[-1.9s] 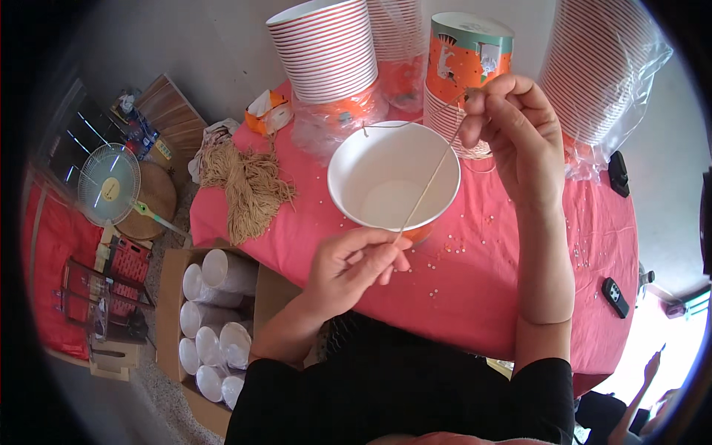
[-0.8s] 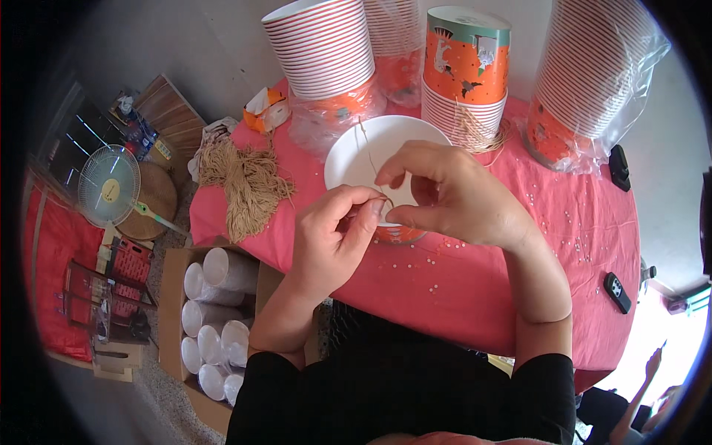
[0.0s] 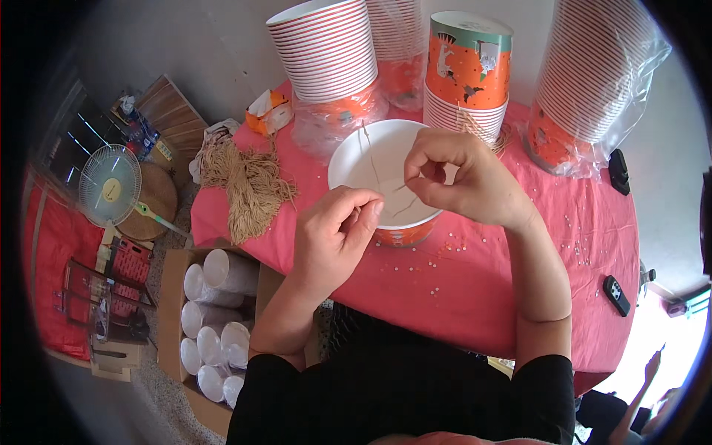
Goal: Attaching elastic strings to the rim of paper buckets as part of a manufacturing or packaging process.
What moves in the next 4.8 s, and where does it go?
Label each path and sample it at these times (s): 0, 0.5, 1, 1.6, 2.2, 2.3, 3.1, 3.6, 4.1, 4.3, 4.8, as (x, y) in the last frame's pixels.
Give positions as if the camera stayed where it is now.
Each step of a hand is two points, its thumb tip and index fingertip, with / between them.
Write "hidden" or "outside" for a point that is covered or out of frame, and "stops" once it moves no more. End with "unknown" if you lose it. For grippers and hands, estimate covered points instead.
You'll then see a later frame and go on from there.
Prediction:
orange printed paper bucket: (389, 180) (397, 177) (409, 156) (409, 154) (396, 177) stops
tan elastic string: (383, 194) (394, 182) (402, 151) (413, 156) (395, 184) (398, 183) (393, 186) (396, 178) (400, 185) (395, 181) (394, 180)
left hand: (377, 206)/(375, 200) (396, 231)/(394, 217) (372, 240)/(384, 228) (374, 238)/(382, 228) (375, 211)/(381, 198) (365, 194)/(384, 194) (385, 203)/(379, 196) (387, 203)/(383, 186) (389, 216)/(381, 199) (387, 205)/(390, 204) (385, 210)/(383, 204)
right hand: (417, 187)/(416, 185) (435, 201)/(431, 196) (433, 224)/(437, 219) (430, 220)/(433, 216) (419, 193)/(414, 189) (418, 195)/(413, 191) (405, 196)/(400, 192) (415, 197)/(410, 193) (419, 197)/(417, 189) (414, 205)/(408, 202) (405, 203)/(399, 199)

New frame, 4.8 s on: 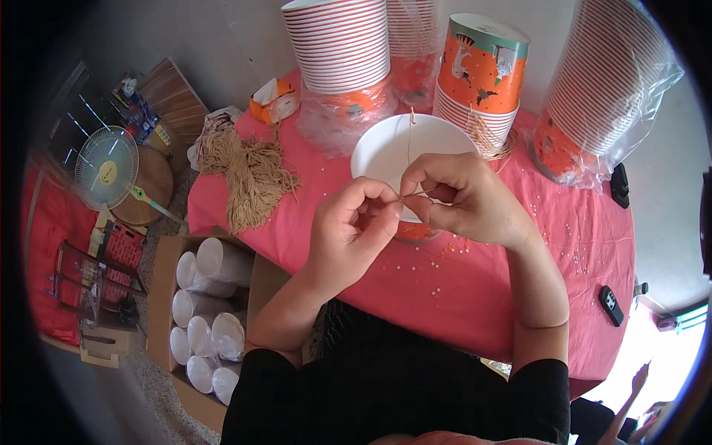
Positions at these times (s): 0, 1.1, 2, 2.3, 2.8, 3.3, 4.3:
orange printed paper bucket: (409, 174) (411, 157) (447, 155) (444, 151) (441, 151) (439, 165) (449, 170)
tan elastic string: (407, 178) (408, 170) (465, 159) (464, 148) (455, 144) (455, 143) (387, 165)
left hand: (396, 207)/(395, 201) (394, 225)/(394, 215) (384, 236)/(399, 224) (388, 226)/(400, 213) (400, 214)/(403, 195) (397, 192)/(390, 181) (367, 84)/(372, 90)
right hand: (417, 202)/(412, 197) (439, 210)/(434, 205) (429, 224)/(429, 219) (429, 223)/(425, 222) (432, 217)/(424, 216) (427, 209)/(420, 202) (434, 194)/(433, 176)

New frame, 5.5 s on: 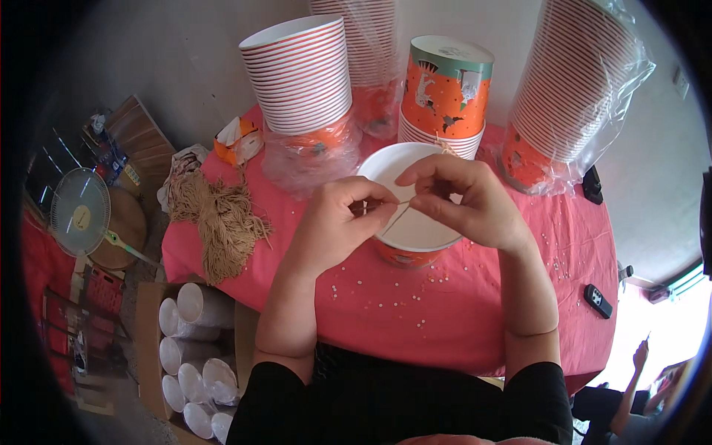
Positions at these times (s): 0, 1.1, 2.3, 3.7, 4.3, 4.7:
tan elastic string: (397, 214) (397, 193) (394, 212) (390, 200) (391, 196) (400, 195)
left hand: (391, 207)/(392, 201) (391, 183)/(398, 179) (397, 200)/(398, 196) (383, 189)/(384, 185) (380, 182)/(383, 186) (386, 186)/(387, 186)
right hand: (417, 201)/(407, 184) (415, 183)/(420, 179) (412, 198)/(418, 193) (400, 191)/(411, 189) (400, 196)/(398, 182) (413, 185)/(419, 179)

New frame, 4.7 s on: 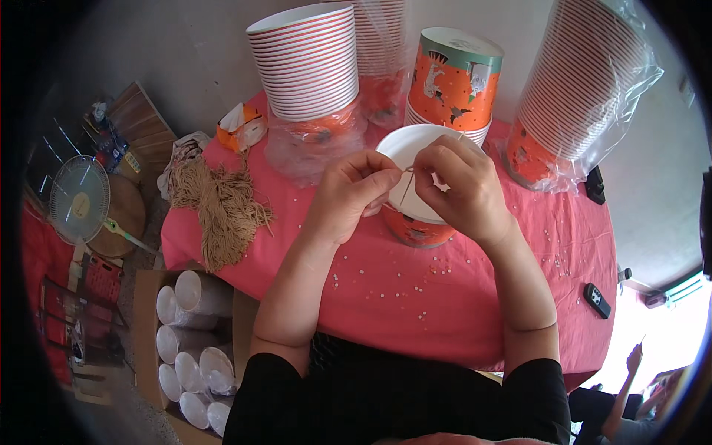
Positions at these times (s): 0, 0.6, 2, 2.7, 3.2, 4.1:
orange printed paper bucket: (424, 187) (424, 187) (429, 184) (425, 180) (406, 148) (464, 40)
tan elastic string: (407, 184) (411, 177) (435, 162) (436, 170) (397, 121) (478, 105)
left hand: (393, 174)/(394, 174) (393, 190)/(394, 185) (384, 197)/(382, 189) (376, 196)/(384, 177) (339, 138)/(348, 126) (354, 137)/(360, 136)
right hand: (421, 174)/(428, 167) (434, 165)/(435, 157) (505, 121)/(510, 118) (507, 127)/(507, 121) (468, 197)/(474, 153) outside

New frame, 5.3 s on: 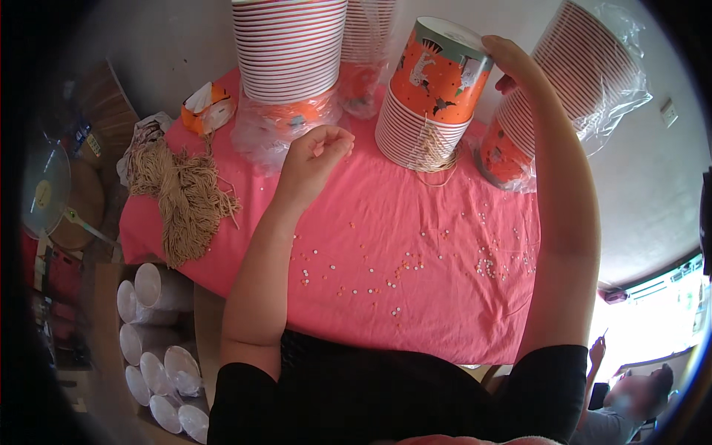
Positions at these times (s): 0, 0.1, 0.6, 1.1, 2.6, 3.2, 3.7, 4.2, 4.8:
orange printed paper bucket: outside outside outside outside (370, 147) (362, 191) (372, 198) (372, 194) (368, 191)
left hand: (349, 142)/(352, 142) (351, 143)/(353, 143) (358, 148)/(361, 146) (359, 149)/(362, 146) (301, 120)/(323, 110) (248, 182)/(248, 177) (234, 223)/(233, 216) (229, 194)/(226, 189) (246, 181)/(243, 176)
right hand: (486, 39)/(486, 53) (483, 33)/(484, 45) outside outside (461, 142)/(447, 123) (394, 215)/(389, 211) (404, 244)/(396, 223) (391, 248)/(391, 227) (391, 249)/(383, 225)

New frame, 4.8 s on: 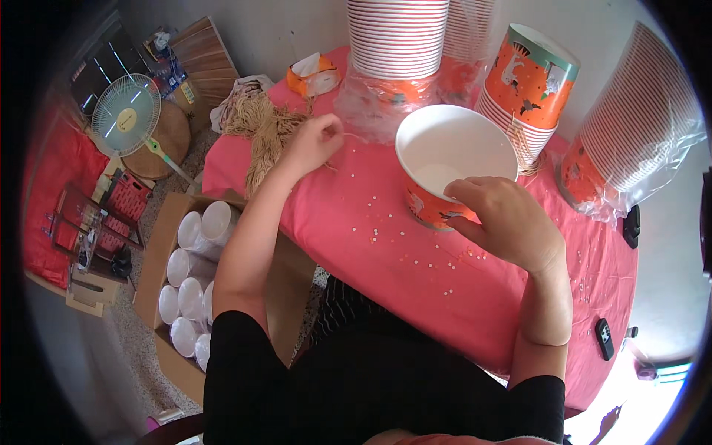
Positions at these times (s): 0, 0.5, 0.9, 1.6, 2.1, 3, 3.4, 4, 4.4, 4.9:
tan elastic string: (342, 138) (408, 200) (416, 210) (418, 210) (393, 172) (405, 167) (410, 163) (442, 155) (450, 186) (461, 209)
left hand: (341, 140)/(339, 135) (398, 200)/(400, 198) (406, 209)/(407, 206) (413, 217)/(418, 209) (393, 176)/(389, 176) (404, 169)/(401, 163) (405, 169)/(402, 162) (382, 171)/(384, 162) (376, 193)/(393, 189) (395, 183)/(398, 174)
right hand: (460, 221)/(458, 198) (440, 218)/(443, 193) (440, 216)/(446, 205) (429, 218)/(433, 205) (437, 193)/(434, 168) (444, 190)/(440, 169) (429, 162)/(424, 153) (613, 115)/(608, 114) (674, 206)/(664, 221) (476, 202)/(485, 189)

